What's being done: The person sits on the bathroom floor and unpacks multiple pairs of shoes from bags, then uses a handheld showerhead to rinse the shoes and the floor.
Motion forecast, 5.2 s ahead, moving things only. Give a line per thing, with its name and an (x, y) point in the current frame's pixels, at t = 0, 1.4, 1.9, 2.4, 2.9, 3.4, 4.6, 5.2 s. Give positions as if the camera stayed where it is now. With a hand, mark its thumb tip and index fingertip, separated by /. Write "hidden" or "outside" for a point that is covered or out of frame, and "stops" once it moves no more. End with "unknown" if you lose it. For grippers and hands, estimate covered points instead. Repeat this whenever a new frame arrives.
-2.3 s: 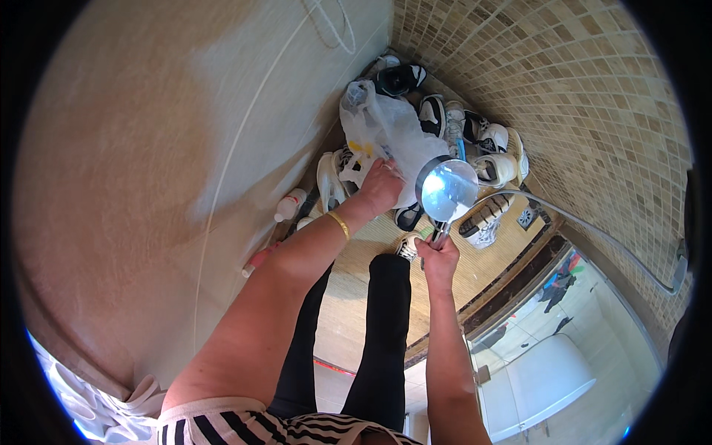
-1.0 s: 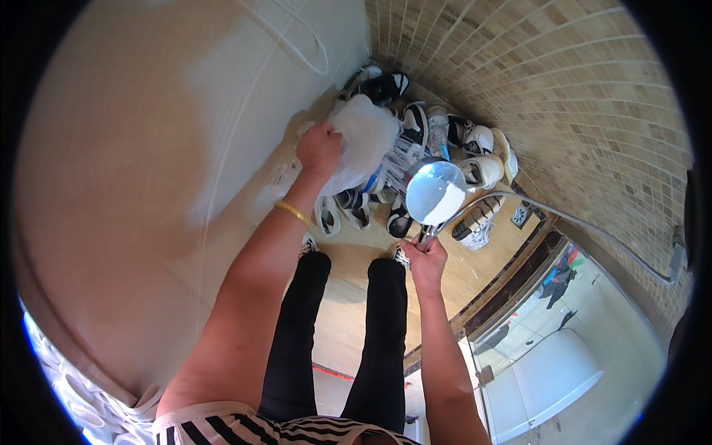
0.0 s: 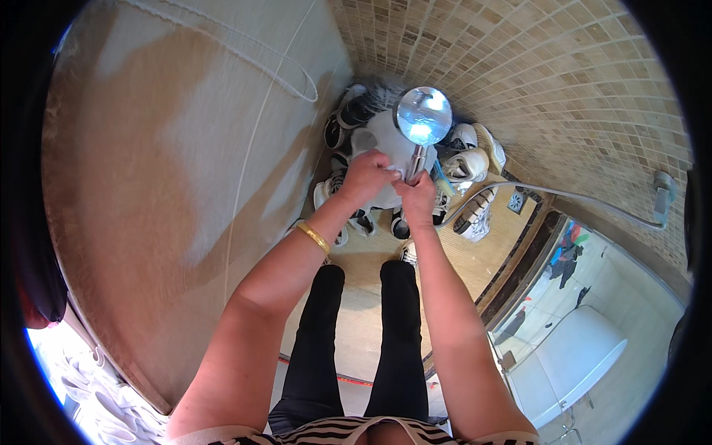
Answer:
chrome handheld showerhead: (423, 118) (471, 185) (427, 175) (427, 183) (460, 179) (451, 189) (467, 191) (436, 192)
translucent white plastic bag: (384, 145) (394, 109) (358, 140) (349, 144) (364, 120) (369, 136) (338, 165) (297, 234)
left hand: (394, 175)/(383, 172) (341, 108)/(347, 114) (320, 171)/(317, 163) (345, 166)/(340, 162) (358, 141)/(353, 142) (386, 192)/(379, 183) (309, 205)/(304, 197) (286, 261)/(279, 254)
right hand: (395, 180)/(410, 183) (436, 222)/(447, 229) (411, 220)/(422, 223) (405, 229)/(415, 230) (420, 222)/(430, 222) (422, 232)/(434, 237) (429, 229)/(439, 232) (422, 244)/(434, 245)

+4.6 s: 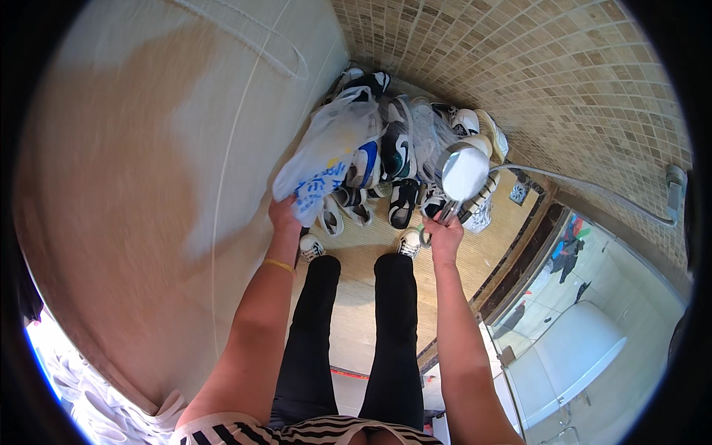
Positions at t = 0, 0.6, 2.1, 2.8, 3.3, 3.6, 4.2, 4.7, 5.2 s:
chrome handheld showerhead: (464, 176) (431, 177) (561, 258) (540, 287) (535, 264) (510, 268) (513, 231) (527, 189) (494, 198)
translucent white plastic bag: (326, 152) (286, 226) (318, 197) stops
white and black chunky-soled sneaker: (479, 205) (479, 205) (479, 205) (479, 205) (479, 205) (479, 205) (479, 205) (487, 196) (481, 226)
left hand: (296, 195)/(290, 187) (274, 255)/(267, 247) (339, 288)/(340, 281) (438, 312)/(438, 306) (421, 312)/(421, 307) (421, 315)/(422, 308) (449, 256)/(454, 240) (481, 218)/(488, 206) (461, 208)/(468, 200)
right hand: (424, 217)/(435, 221) (416, 234)/(430, 235) (514, 285)/(521, 291) (541, 312)/(548, 310) (523, 290)/(528, 289) (508, 292)/(512, 290) (503, 260)/(506, 262) (517, 225)/(524, 222) (507, 232)/(511, 228)

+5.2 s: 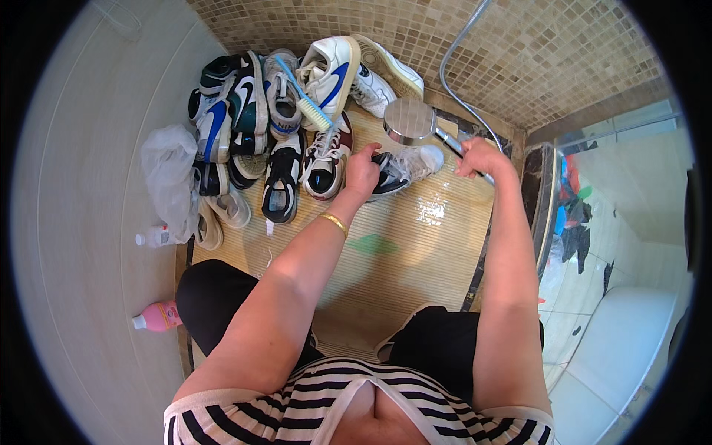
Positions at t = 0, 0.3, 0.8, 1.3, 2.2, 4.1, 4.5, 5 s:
chrome handheld showerhead: (411, 121) (433, 121) (442, 89) (453, 92) (474, 110) (459, 77) (429, 81) (393, 82)
white and black chunky-soled sneaker: (403, 169) (395, 155) (383, 147) stops
white low-top sneaker with gray lining: (373, 91) (373, 91) (381, 96) (407, 84) (425, 110) (418, 190) stops
cream sneaker with blue swoosh: (329, 78) (329, 78) (329, 78) (329, 78) (329, 78) (384, 94) (358, 116) (343, 124)
left hand: (371, 164)/(378, 148) (381, 159)/(377, 144) (374, 75)/(367, 83) (408, 87)/(409, 97) (408, 92)/(399, 82) (374, 107)/(380, 90) (340, 118)/(339, 118) (337, 104)/(336, 101)
right hand: (461, 175)/(464, 164) (458, 181)/(463, 175) (434, 137)/(443, 147) (439, 136)/(448, 146) (456, 153)/(464, 160) (452, 145)/(462, 142) (433, 145)/(442, 140) (406, 151)/(416, 146)

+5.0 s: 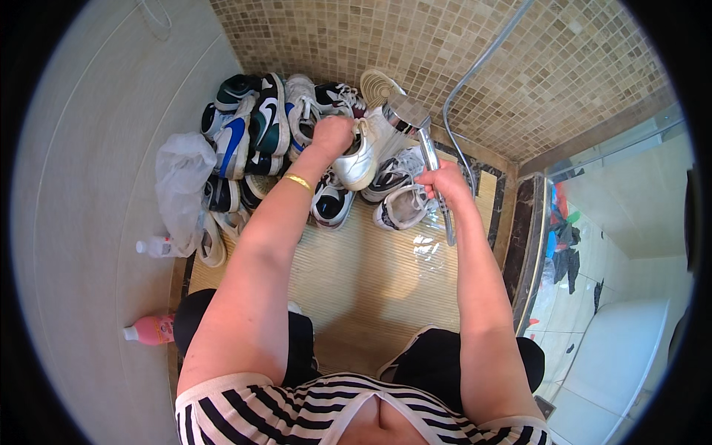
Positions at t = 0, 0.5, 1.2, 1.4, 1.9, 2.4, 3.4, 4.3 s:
chrome handheld showerhead: (407, 115) (432, 124) (413, 129) (400, 130) (402, 134) (443, 123) (486, 113) (398, 82)
cream sneaker with blue swoosh: (363, 150) (404, 154) (386, 173) (379, 170) (376, 150) stops
cream sneaker with blue swoosh: (380, 89) (380, 89) (380, 89) (380, 89) (380, 89) (405, 101) (416, 93) (416, 93)
maroon, black and white sneaker: (339, 99) (339, 99) (339, 99) (339, 99) (339, 99) (339, 99) (355, 98) (360, 101)
left hand: (351, 133)/(350, 129) (397, 157)/(401, 158) (386, 145)/(386, 143) (382, 152)/(380, 146) (382, 96)/(378, 71) (387, 129)/(401, 122) (336, 92)/(328, 100) (345, 120)/(349, 116)
right hand: (417, 178)/(425, 174) (434, 180)/(442, 177) (422, 190)/(428, 187) (414, 192)/(420, 189) (409, 195)/(416, 193) (430, 178)/(437, 179) (452, 150)/(459, 158) (392, 144)/(403, 149)

